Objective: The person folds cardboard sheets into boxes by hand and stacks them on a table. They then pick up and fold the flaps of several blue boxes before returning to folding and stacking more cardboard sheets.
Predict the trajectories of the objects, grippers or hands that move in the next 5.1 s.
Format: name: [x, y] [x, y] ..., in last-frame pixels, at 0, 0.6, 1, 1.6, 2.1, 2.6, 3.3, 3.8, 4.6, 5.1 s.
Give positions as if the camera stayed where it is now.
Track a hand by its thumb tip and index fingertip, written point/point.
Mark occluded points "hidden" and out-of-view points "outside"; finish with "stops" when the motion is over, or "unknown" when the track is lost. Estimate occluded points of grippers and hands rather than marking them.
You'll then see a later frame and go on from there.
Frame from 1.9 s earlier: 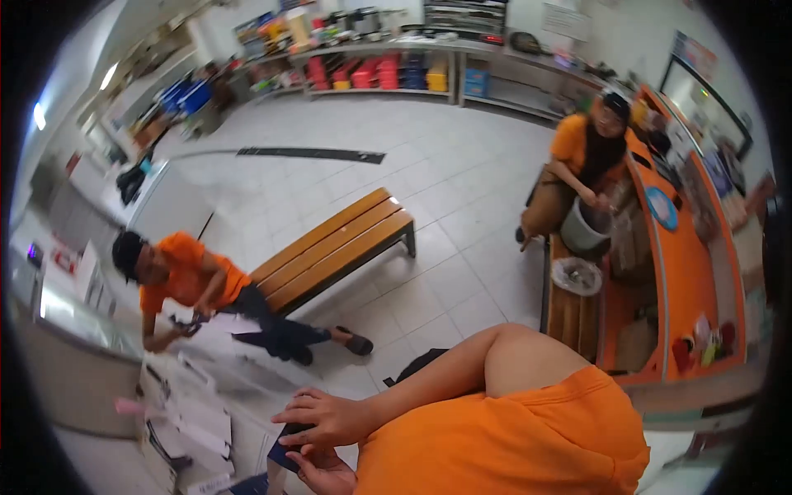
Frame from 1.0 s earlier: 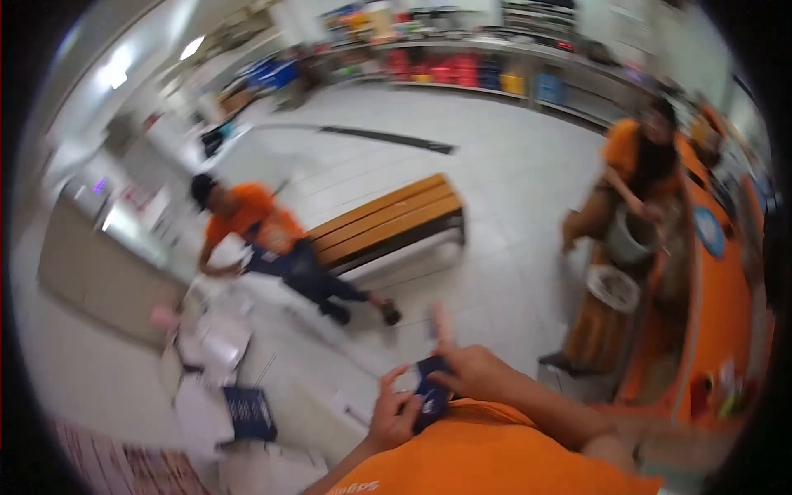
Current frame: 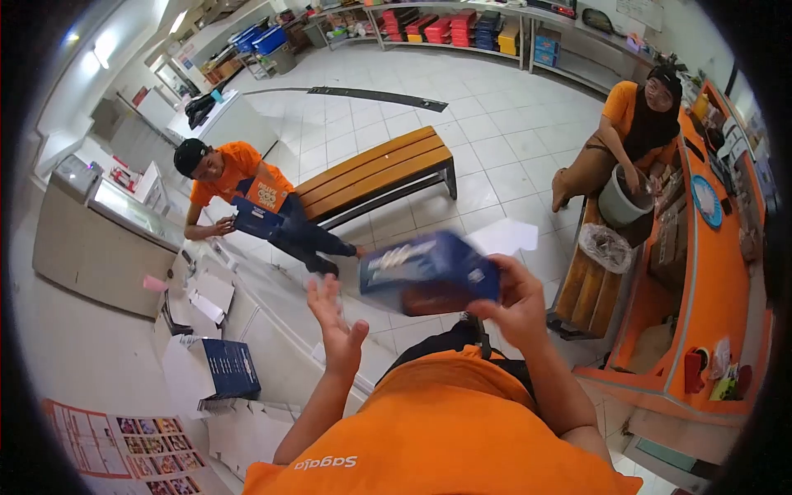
blue and white cardboard box: [429, 275] [409, 272] [404, 274] [461, 329] [459, 297] [421, 260] [411, 282] [416, 282] [421, 290] [381, 250]
left hand: [365, 314]/[333, 275] [398, 272]/[411, 265] [407, 269]/[422, 269] [439, 341]/[435, 311] [455, 316]/[437, 268] [435, 307]/[405, 268] [429, 323]/[398, 285] [433, 331]/[401, 290] [437, 330]/[407, 287] [316, 287]/[268, 263]
right hand: [470, 302]/[479, 263] [433, 332]/[452, 316] [446, 309]/[448, 304] [483, 307]/[494, 294] [468, 298]/[462, 302] [676, 370]/[685, 355] unknown

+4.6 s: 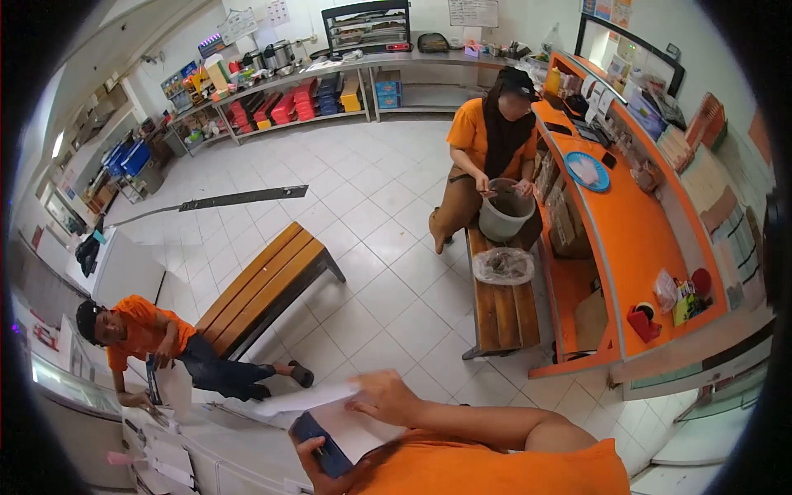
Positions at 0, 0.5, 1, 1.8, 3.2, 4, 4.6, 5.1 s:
blue and white cardboard box: [337, 431] [290, 392] [254, 402] outside outside stops
blue and white cardboard box: outside outside outside outside outside hidden [174, 451] [186, 414]
left hand: [367, 459]/[323, 437] [252, 450]/[204, 443] outside outside outside unknown
right hand: [350, 400]/[356, 379] [298, 386]/[297, 368] [267, 396]/[260, 378] outside outside/[183, 493] outside [201, 456]/[174, 447] [235, 427]/[207, 415]

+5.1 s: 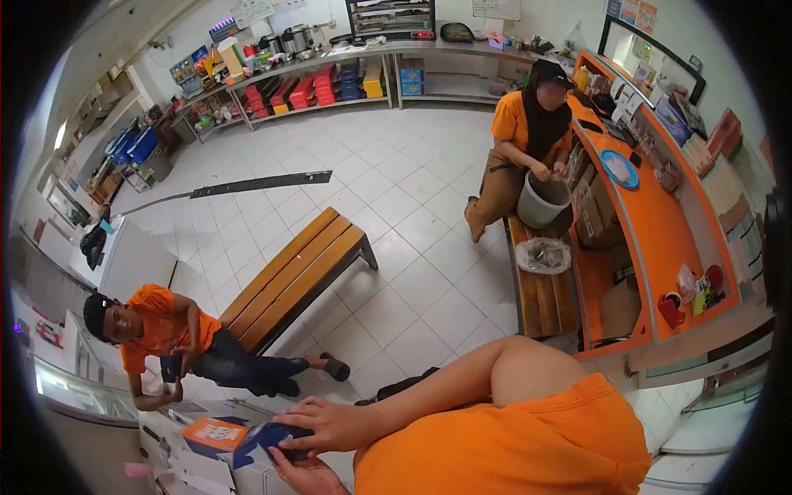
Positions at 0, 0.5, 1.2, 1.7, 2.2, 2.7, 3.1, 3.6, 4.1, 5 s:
blue and white cardboard box: [247, 442] [302, 428] [372, 452] [321, 402] [297, 404] [285, 421] [268, 440] [275, 436] [342, 448] [312, 476]
left hand: [274, 449]/[281, 435] [303, 432]/[289, 420] [352, 450]/[326, 435] [300, 443]/[268, 442] [306, 440]/[289, 421] [267, 437]/[267, 428] [262, 442]/[258, 434] [275, 443]/[283, 430] [339, 450]/[328, 437] [340, 481]/[303, 490]
right hand: [309, 448]/[279, 441] [333, 434]/[302, 410] [373, 449]/[354, 437] [354, 395]/[347, 364] [338, 445]/[324, 429] [305, 458]/[298, 443] [293, 461]/[283, 444] [290, 442]/[286, 440] [336, 435]/[318, 426] [291, 479]/[268, 470]

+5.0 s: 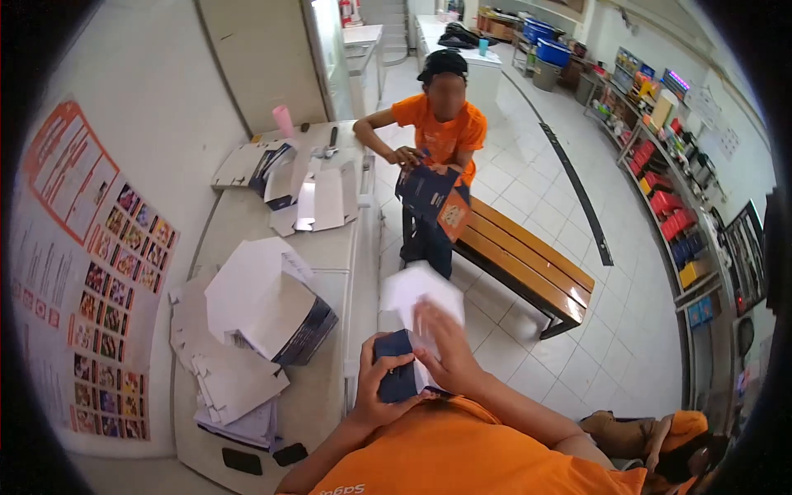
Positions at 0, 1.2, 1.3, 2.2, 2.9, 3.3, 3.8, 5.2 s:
blue and white cardboard box: [408, 350] [266, 295] [265, 297] [274, 310] stops
blue and white cardboard box: [225, 365] [225, 365] [225, 365] [225, 365] [224, 360] [228, 374] [214, 349] [423, 287]
left hand: [428, 388]/[411, 353] [257, 348]/[242, 335] [258, 349]/[243, 334] [260, 361]/[240, 349] [262, 359]/[250, 353] [151, 372]/[154, 370] [240, 345]/[226, 337] [391, 296]/[425, 287]
right hand: [422, 339]/[422, 311] [289, 280]/[292, 263] [297, 280]/[298, 268] [296, 275]/[298, 264] [403, 357]/[408, 341] [432, 353]/[437, 343] [412, 380]/[409, 363] [462, 345]/[445, 331]

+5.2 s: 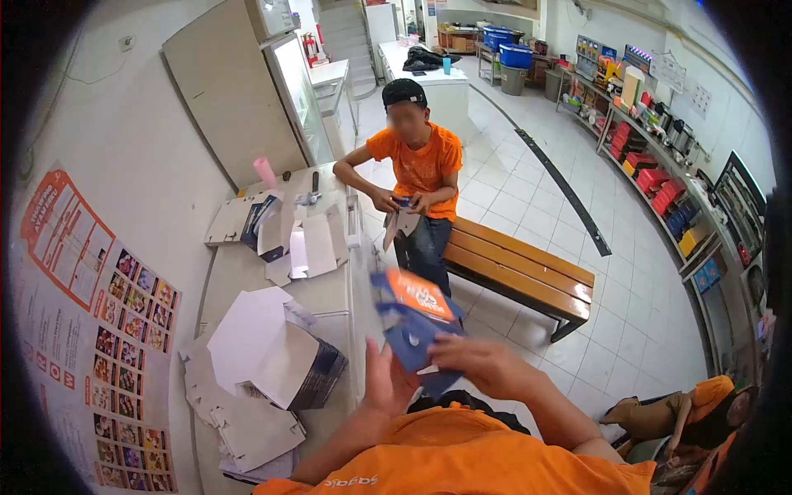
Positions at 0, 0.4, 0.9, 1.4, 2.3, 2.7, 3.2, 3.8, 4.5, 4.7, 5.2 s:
blue and white cardboard box: [415, 319] [441, 351] [418, 339] [456, 351] [443, 409] [447, 352] [457, 347] [436, 363] [421, 352] [423, 355] [440, 347]
left hand: [383, 333]/[415, 320] [436, 350]/[449, 348] [449, 362]/[460, 354] [456, 367]/[457, 347] [437, 399]/[429, 401] [416, 380]/[387, 339] [437, 359]/[436, 344] [423, 354]/[426, 350] [420, 341]/[428, 344] [435, 353]/[445, 355] [446, 368]/[451, 364]
right hand: [459, 369]/[439, 359] [454, 361]/[456, 334] [469, 371]/[462, 349] [460, 368]/[467, 340] [455, 425]/[449, 390] [502, 375]/[502, 355] [451, 397]/[458, 388] [490, 345]/[489, 339] [450, 372]/[455, 370] [450, 369]/[454, 367] [450, 381]/[460, 359]

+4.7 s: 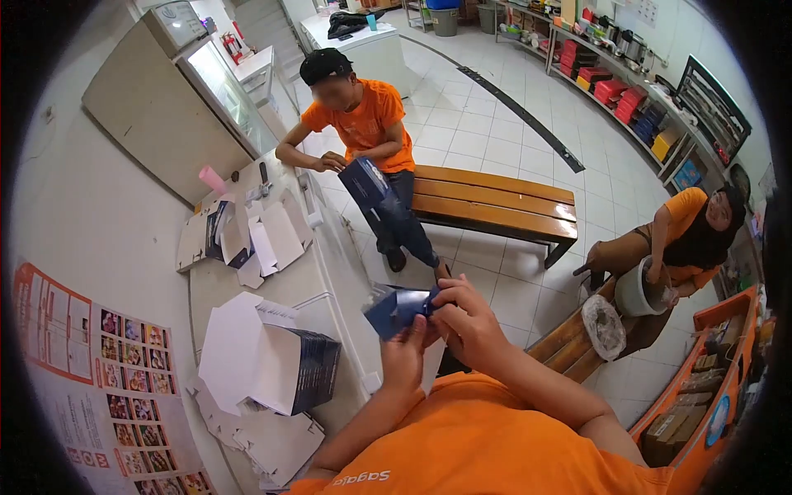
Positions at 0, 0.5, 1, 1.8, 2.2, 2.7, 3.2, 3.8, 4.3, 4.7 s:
blue and white cardboard box: [403, 314] [421, 301] [423, 368] [456, 323] [444, 345] [397, 362] [225, 321] [246, 362] [248, 371] [262, 366]
left hand: [413, 310]/[425, 309] [431, 322]/[436, 317] [433, 372]/[426, 340] [457, 368]/[432, 325] [456, 387]/[428, 337] [436, 408]/[405, 390] [261, 405]/[233, 401] [266, 407]/[247, 399] [280, 417]/[269, 408] [275, 415]/[262, 410]
right hand: [433, 323]/[435, 320] [438, 336]/[441, 310] [452, 370]/[449, 357] [462, 308]/[472, 269] [468, 337]/[463, 324] [397, 330]/[392, 309] [254, 324]/[252, 297] [272, 325]/[264, 310] [269, 319]/[261, 308] [266, 320]/[266, 315]

